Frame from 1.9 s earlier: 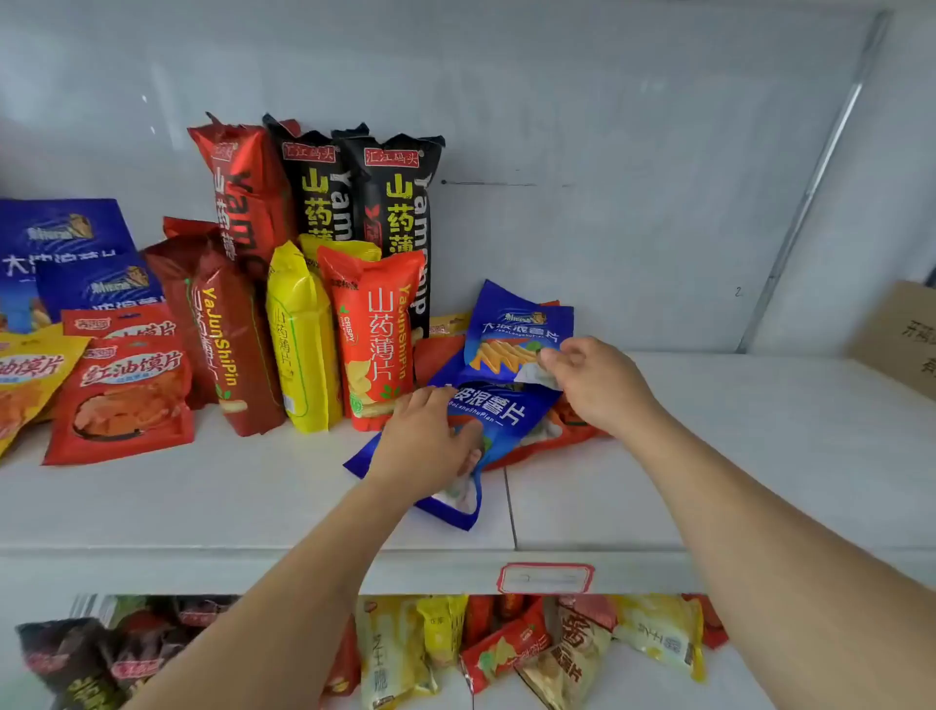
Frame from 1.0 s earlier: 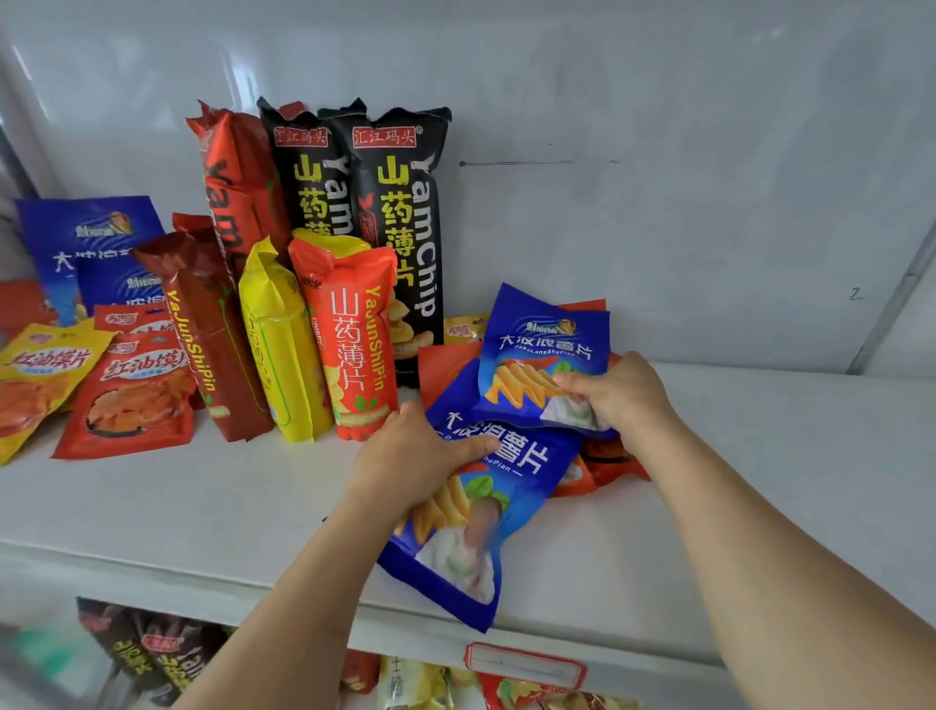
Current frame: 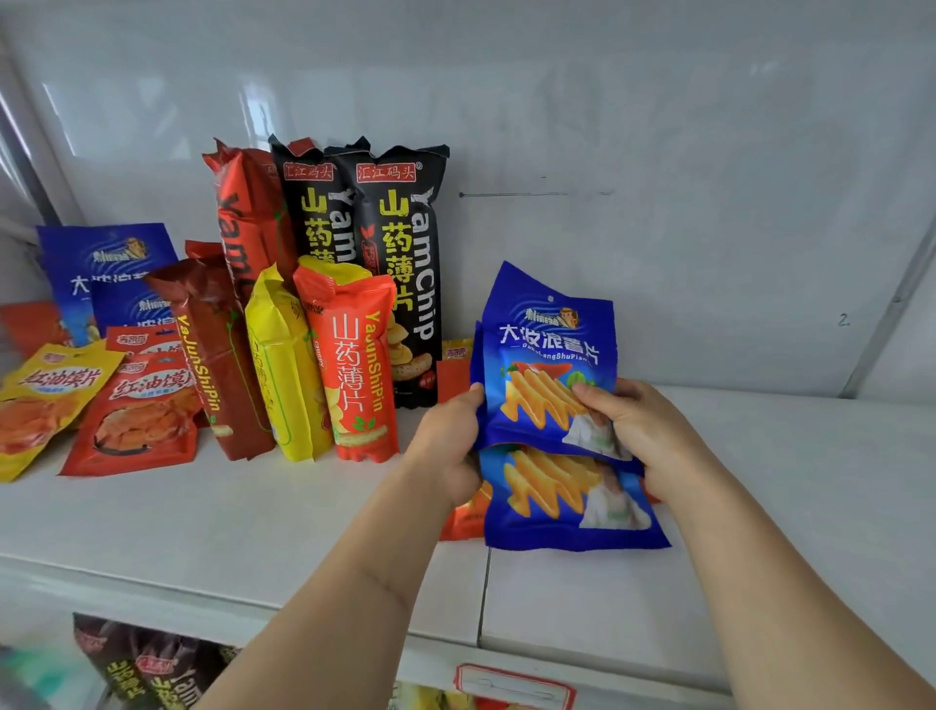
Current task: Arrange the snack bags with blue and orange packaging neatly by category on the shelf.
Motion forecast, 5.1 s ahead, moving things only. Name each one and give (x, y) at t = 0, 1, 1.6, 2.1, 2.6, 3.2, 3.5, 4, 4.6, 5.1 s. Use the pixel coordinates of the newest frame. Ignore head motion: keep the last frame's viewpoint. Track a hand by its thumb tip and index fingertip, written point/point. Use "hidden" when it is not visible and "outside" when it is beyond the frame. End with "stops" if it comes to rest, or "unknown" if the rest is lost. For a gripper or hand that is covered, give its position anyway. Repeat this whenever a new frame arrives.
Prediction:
blue wavy chip bag: (550, 366) (682, 377) (728, 319) (749, 326) (743, 326) (763, 332) (801, 342) (812, 335) outside outside
blue wavy chip bag: (563, 495) (661, 490) (726, 516) (761, 528) (776, 537) (798, 543) (830, 555) (830, 564) hidden hidden
orange wavy chip bag: (468, 509) (500, 440) (626, 449) (669, 445) (677, 455) (695, 460) (727, 469) (803, 487) outside outside
orange wavy chip bag: hidden (610, 347) (610, 347) (610, 347) (620, 363) (561, 385) (621, 416) (698, 503) (924, 514) outside
left hand: (490, 387)/(512, 401) (484, 426)/(475, 413) (603, 430)/(576, 404) (542, 384)/(529, 410) (565, 402)/(561, 407) (466, 384)/(485, 389) (517, 399)/(529, 406) (670, 487)/(628, 451) (782, 415)/(751, 435) outside/(917, 401)
right hand: (567, 379)/(579, 388) (678, 395)/(703, 398) (687, 383)/(676, 388) (698, 404)/(688, 401) (703, 411)/(687, 413) (720, 414)/(706, 416) (751, 422)/(738, 425) (766, 404)/(732, 421) outside/(930, 452) outside

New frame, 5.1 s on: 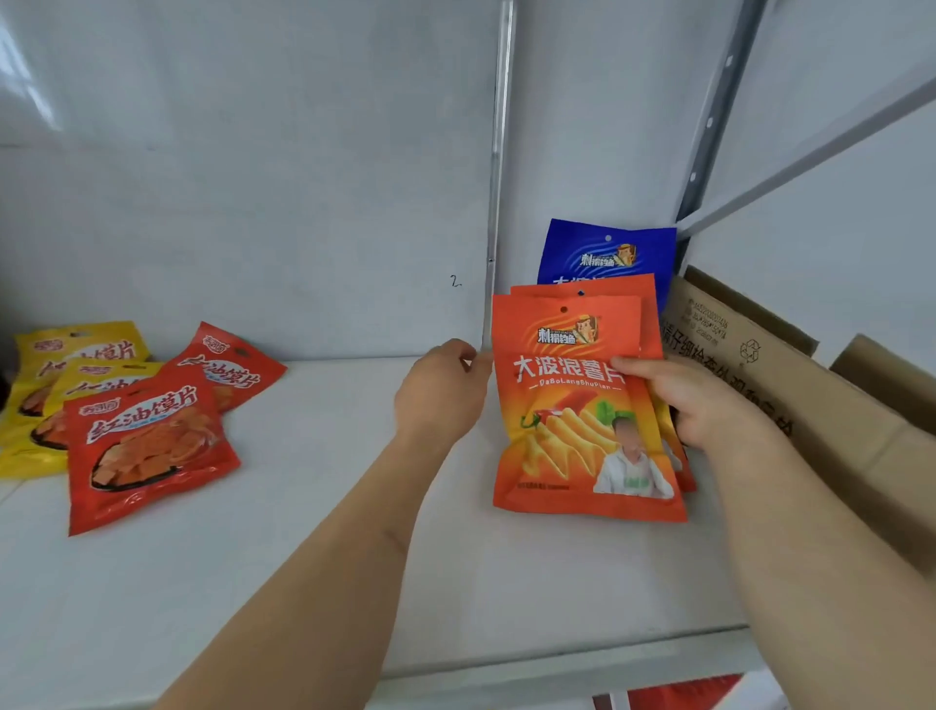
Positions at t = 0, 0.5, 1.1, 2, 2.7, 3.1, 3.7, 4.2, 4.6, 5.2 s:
blue wavy chip bag: (607, 255) (594, 273) stops
orange wavy chip bag: (636, 300) (623, 303) (621, 333) stops
orange wavy chip bag: (581, 407) (582, 417) (599, 448) stops
left hand: (481, 344)/(470, 355) (488, 352)/(473, 351) (332, 415)/(318, 419) outside outside outside outside outside outside outside
right hand: (603, 363)/(603, 361) (609, 338)/(654, 292) (405, 409)/(404, 397) outside outside outside outside outside outside outside

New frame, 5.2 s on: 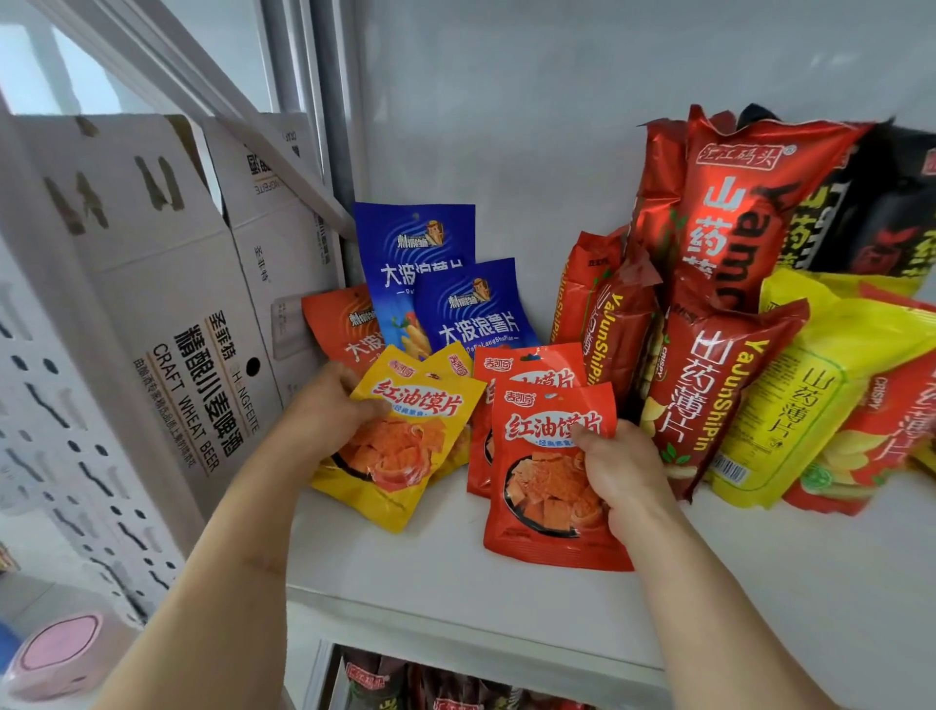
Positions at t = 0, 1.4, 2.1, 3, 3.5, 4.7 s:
yellow bun-slice snack packet: (399, 436) (435, 460) (611, 587) outside outside outside
red bun-slice snack packet: (556, 476) (515, 354) (624, 402) outside outside outside
red bun-slice snack packet: (524, 372) (462, 306) (571, 374) outside outside hidden
yellow bun-slice snack packet: (450, 366) (466, 360) (584, 437) outside outside outside
left hand: (395, 403)/(368, 389) (435, 432)/(425, 400) (492, 466)/(476, 458) outside outside outside/(875, 392)
right hand: (575, 415)/(573, 418) (463, 399)/(482, 369) (616, 499)/(612, 461) outside outside outside

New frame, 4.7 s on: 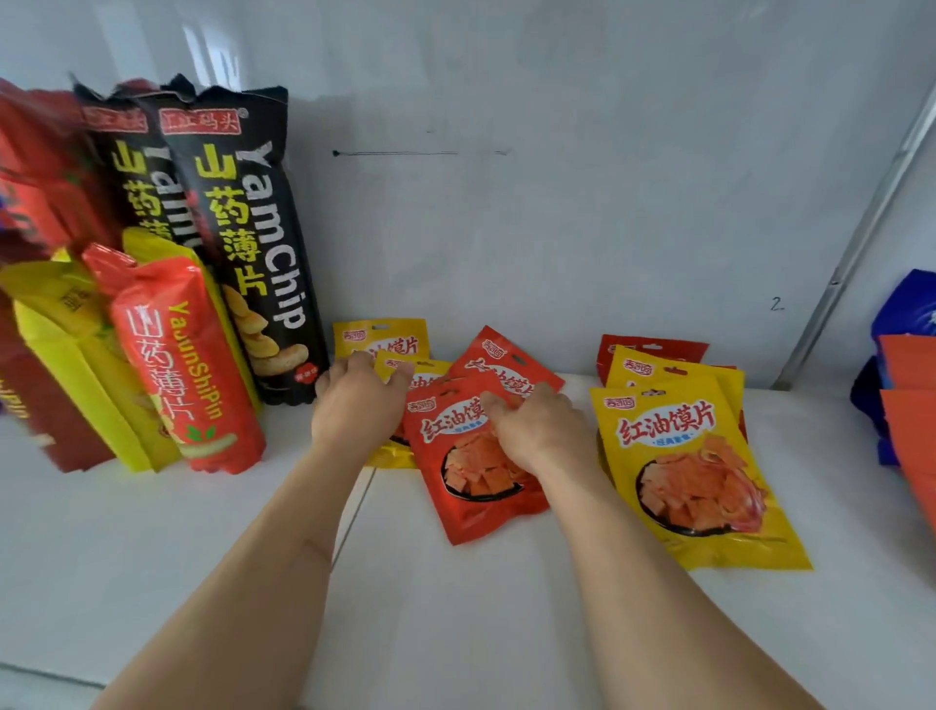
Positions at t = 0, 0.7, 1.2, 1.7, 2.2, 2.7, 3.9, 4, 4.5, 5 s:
pair of yellow snack packets: (392, 366) (409, 393) (390, 384) (395, 367) (417, 334) (472, 311) (585, 344) (585, 344) (585, 344) hidden
pair of red snack packets: (475, 439) (490, 434) (472, 425) (489, 458) (481, 450) (516, 444) (634, 447) (634, 447) (634, 447) hidden
left hand: (406, 360)/(365, 354) (410, 364)/(401, 370) (378, 348)/(385, 353) (370, 338)/(379, 347) (431, 363)/(427, 347) (457, 368)/(461, 355) (418, 436)/(409, 437) (379, 454)/(369, 453) (9, 550)/(8, 554) outside
right hand: (486, 389)/(537, 392) (496, 393)/(548, 393) (481, 373)/(519, 372) (486, 392)/(489, 405) (491, 377)/(495, 405) (481, 395)/(492, 391) (523, 439)/(532, 435) (478, 456)/(488, 454) (98, 546)/(134, 523) outside

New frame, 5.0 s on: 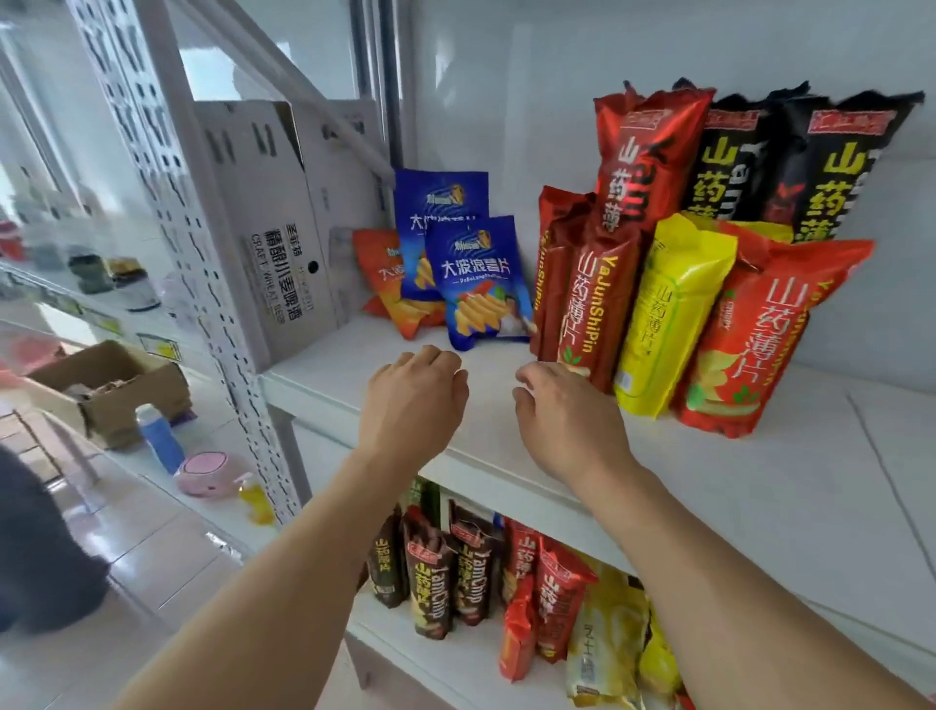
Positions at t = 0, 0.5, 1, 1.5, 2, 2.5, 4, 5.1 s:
blue wavy chip bag: (480, 281) (480, 281) (473, 296) (447, 304) (451, 314) (472, 345) (455, 343) (476, 329)
blue wavy chip bag: (436, 217) (436, 217) (429, 230) (422, 213) (441, 218) (477, 255) (452, 254) (486, 250)
orange wavy chip bag: (389, 278) (389, 278) (389, 278) (389, 278) (389, 278) (404, 283) (398, 260) (469, 217)
orange wavy chip bag: hidden hidden hidden hidden hidden (385, 232) (385, 232) (373, 247)
left hand: (455, 368)/(447, 370) (397, 280)/(390, 274) (406, 230)/(406, 234) (391, 212)/(417, 233) (401, 218)/(421, 237) (397, 249)/(385, 251) (384, 227)/(402, 247) (359, 244)/(368, 243)
right hand: (518, 381)/(516, 368) (462, 290)/(480, 286) (468, 280)/(506, 286) (469, 266)/(481, 282) (460, 260)/(484, 274) (481, 290)/(488, 292) (455, 285)/(467, 292) (489, 288)/(492, 291)

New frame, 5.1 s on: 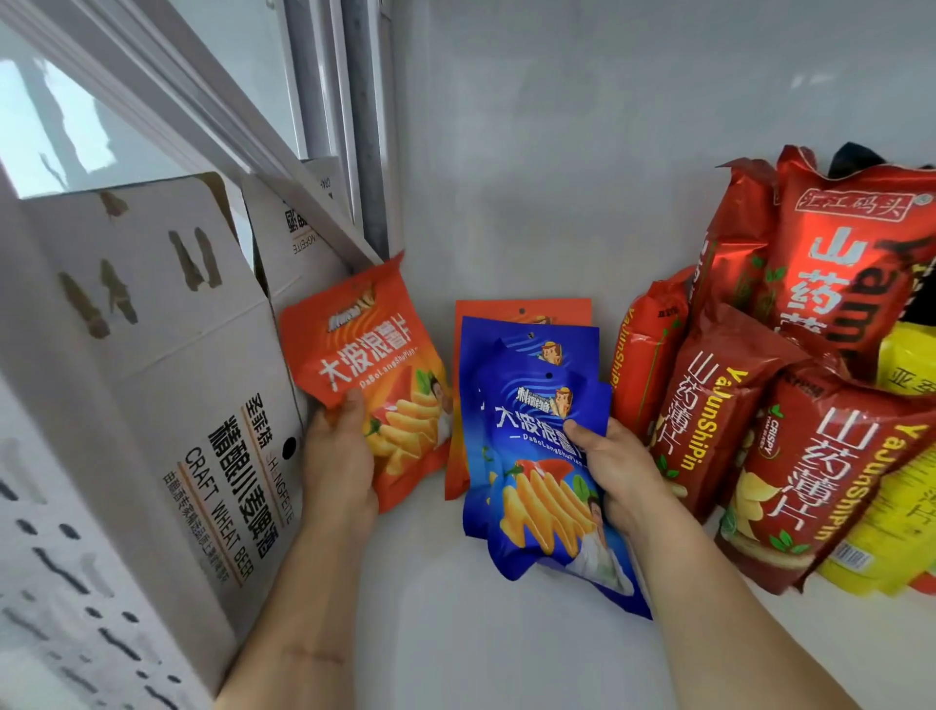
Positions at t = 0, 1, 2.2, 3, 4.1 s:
blue wavy chip bag: (553, 476) (580, 482) (716, 478) hidden outside
blue wavy chip bag: (524, 351) (592, 344) (633, 376) hidden outside
orange wavy chip bag: (505, 315) (563, 299) (687, 326) hidden outside
orange wavy chip bag: (373, 381) (480, 450) (576, 550) outside outside
left hand: (357, 385)/(370, 380) (436, 422)/(447, 435) (416, 497)/(452, 526) outside outside
right hand: (561, 415)/(558, 414) (575, 410)/(578, 411) (643, 491)/(652, 472) outside outside

